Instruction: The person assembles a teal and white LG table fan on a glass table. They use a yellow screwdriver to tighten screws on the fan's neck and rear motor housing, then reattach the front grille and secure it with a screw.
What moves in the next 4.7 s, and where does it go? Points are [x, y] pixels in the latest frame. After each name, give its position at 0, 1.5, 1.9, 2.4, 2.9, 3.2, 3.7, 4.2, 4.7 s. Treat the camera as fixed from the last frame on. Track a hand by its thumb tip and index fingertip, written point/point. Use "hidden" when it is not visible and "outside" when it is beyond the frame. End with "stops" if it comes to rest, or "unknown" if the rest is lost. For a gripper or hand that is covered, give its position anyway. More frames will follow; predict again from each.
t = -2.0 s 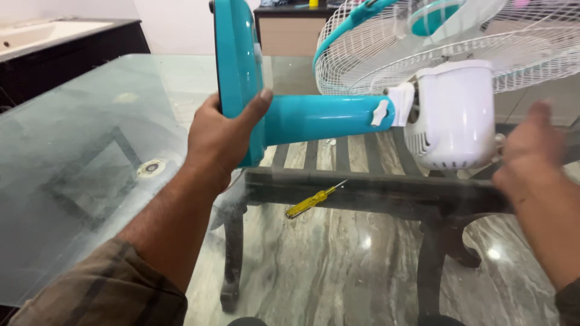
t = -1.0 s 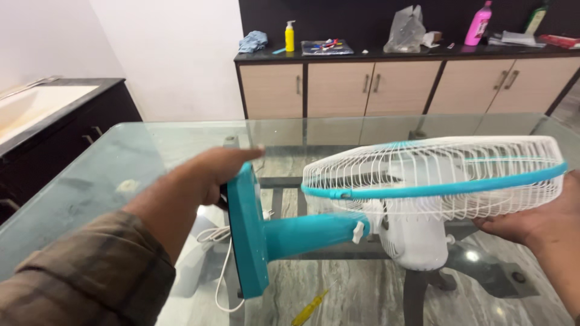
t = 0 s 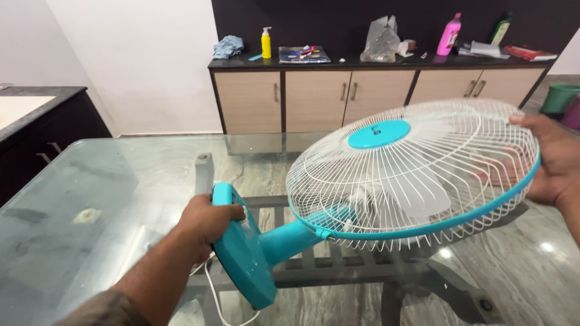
teal and white table fan: [376, 190] [346, 152] [346, 178] [336, 191] [321, 197] stops
left hand: [244, 212]/[231, 207] [303, 323]/[294, 314] [249, 224]/[247, 190] [250, 211]/[244, 173] [234, 227]/[242, 190] [216, 243]/[229, 219] [170, 318]/[187, 300] [198, 323]/[220, 284] outside/[222, 294]
right hand: [515, 118]/[482, 129] [516, 65]/[506, 40] [544, 100]/[538, 33] outside [525, 297]/[458, 277] [420, 300]/[388, 302] [364, 305]/[359, 315] outside outside

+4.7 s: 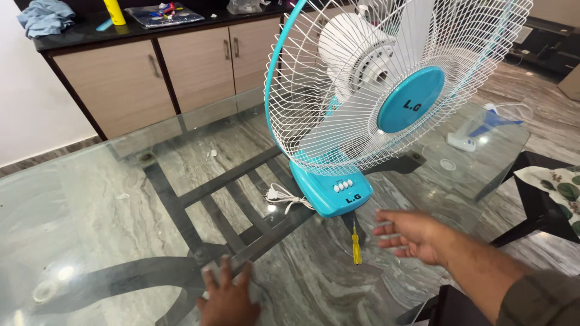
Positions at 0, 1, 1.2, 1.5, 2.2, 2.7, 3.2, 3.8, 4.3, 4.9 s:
teal and white table fan: [381, 95] [381, 95] [381, 95] [381, 95] [381, 95] [381, 95] [418, 74] [447, 80] [454, 80] [395, 102]
yellow screwdriver: [356, 243] [356, 243] [356, 243] [354, 245] [442, 186] [484, 80] outside outside outside [507, 137]
left hand: [258, 309]/[248, 264] [244, 323]/[242, 283] outside/[195, 298] [159, 317]/[148, 281] [199, 203]/[194, 170] [245, 100]/[222, 50] [313, 31]/outside outside outside [336, 97]/[239, 95]
right hand: [379, 214]/[375, 221] [360, 256]/[360, 240] [355, 277]/[346, 243] [357, 272]/[353, 250] [434, 197]/[436, 187] [502, 42]/[489, 52] outside outside outside [466, 101]/[440, 126]

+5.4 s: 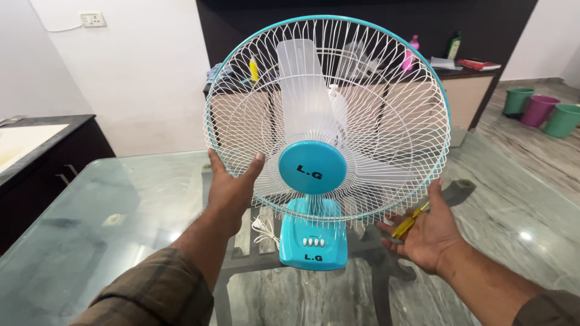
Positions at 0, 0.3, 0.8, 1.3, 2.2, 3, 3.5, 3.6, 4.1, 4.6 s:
teal and white table fan: [315, 154] [315, 153] [316, 157] [315, 155] [311, 145] [303, 150] [309, 142] [308, 143] [308, 151] [310, 151]
yellow screwdriver: [411, 221] [412, 210] [413, 216] [422, 221] [414, 204] [407, 181] [401, 168] [399, 168] [392, 165] [389, 166]
left hand: [261, 159]/[207, 155] [267, 176]/[205, 159] [269, 197]/[212, 166] [278, 203]/[225, 178] [273, 180]/[271, 198] [248, 159]/[244, 182] [298, 141]/[278, 164] [308, 143]/[281, 165] [323, 141]/[263, 158] [354, 149]/[288, 156]
right hand: [440, 181]/[394, 205] [436, 169]/[401, 200] [438, 177]/[403, 207] [447, 184]/[415, 214] [418, 167]/[389, 191] [399, 153]/[385, 172] [394, 134]/[392, 163] [389, 135]/[390, 164] [387, 134]/[368, 165] [380, 138]/[368, 169]

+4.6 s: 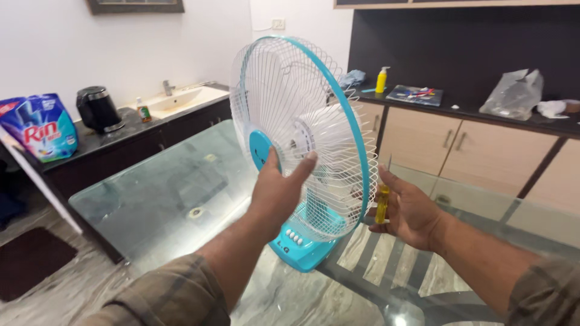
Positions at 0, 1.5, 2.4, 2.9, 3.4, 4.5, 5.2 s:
teal and white table fan: [304, 152] [281, 163] [268, 167] [256, 161] [262, 151] [279, 160] [264, 163]
yellow screwdriver: [383, 199] [373, 132] [350, 182] [320, 200] [333, 170] [330, 189] [290, 131]
left hand: [312, 158]/[275, 148] [291, 209]/[201, 135] [219, 215]/[160, 144] [156, 183]/[131, 144] [202, 183]/[145, 146] [215, 163]/[153, 132] [247, 146]/[247, 108]
right hand: [382, 165]/[361, 193] [357, 124]/[357, 133] [342, 138]/[329, 158] [312, 153]/[303, 169] [325, 133]/[305, 153] [320, 155]/[314, 180] [293, 140]/[296, 129]

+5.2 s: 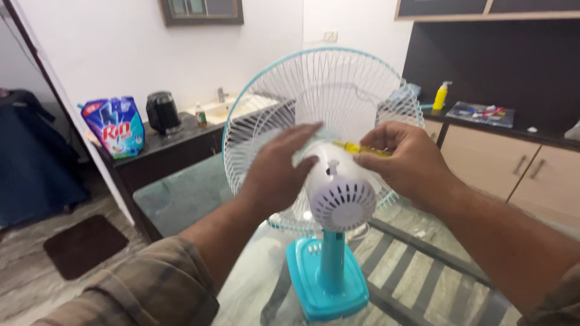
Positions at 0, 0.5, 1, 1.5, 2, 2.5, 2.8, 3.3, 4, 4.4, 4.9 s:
yellow screwdriver: [353, 149] [328, 115] [338, 109] [332, 126] [331, 127] [326, 128] [329, 131] [330, 128] [331, 129] [347, 124] [405, 156]
left hand: [313, 160]/[317, 125] [339, 145]/[343, 142] [340, 148]/[348, 144] [328, 115]/[334, 100] [336, 114]/[336, 97] [338, 123]/[331, 97] [335, 124]/[332, 107] [332, 122]/[333, 103] [330, 112]/[338, 101] [345, 120]/[337, 117] [340, 166]/[337, 160]
right hand: [356, 158]/[359, 147] [347, 114]/[337, 109] [341, 123]/[328, 123] [334, 143]/[320, 147] [332, 141]/[324, 149] [334, 142]/[321, 145] [338, 142]/[323, 145] [339, 136]/[322, 147] [339, 144]/[324, 145] [345, 139]/[330, 139] [399, 151]/[387, 160]

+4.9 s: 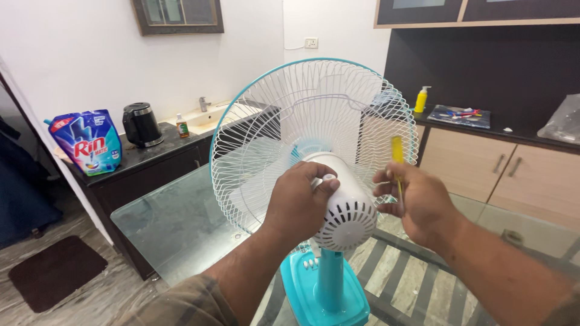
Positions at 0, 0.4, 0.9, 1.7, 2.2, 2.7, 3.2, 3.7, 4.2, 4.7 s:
yellow screwdriver: [399, 168] [389, 167] [368, 143] [358, 118] [327, 147] [321, 149] [313, 152] [317, 148] [322, 150] [321, 151]
left hand: [335, 182]/[331, 175] [336, 183]/[331, 174] [332, 187]/[331, 172] [331, 194]/[330, 170] [303, 177]/[296, 153] [322, 158]/[318, 125] [326, 155]/[305, 143] [327, 143]/[316, 124] [319, 132]/[332, 106] [332, 134]/[314, 123]
right hand: [392, 162]/[381, 172] [383, 168]/[368, 178] [354, 147]/[348, 137] [341, 127]/[339, 128] [318, 169]/[307, 163] [317, 175]/[310, 181] [314, 177]/[309, 173] [317, 174]/[312, 177] [319, 165]/[314, 165] [318, 159]/[316, 153]

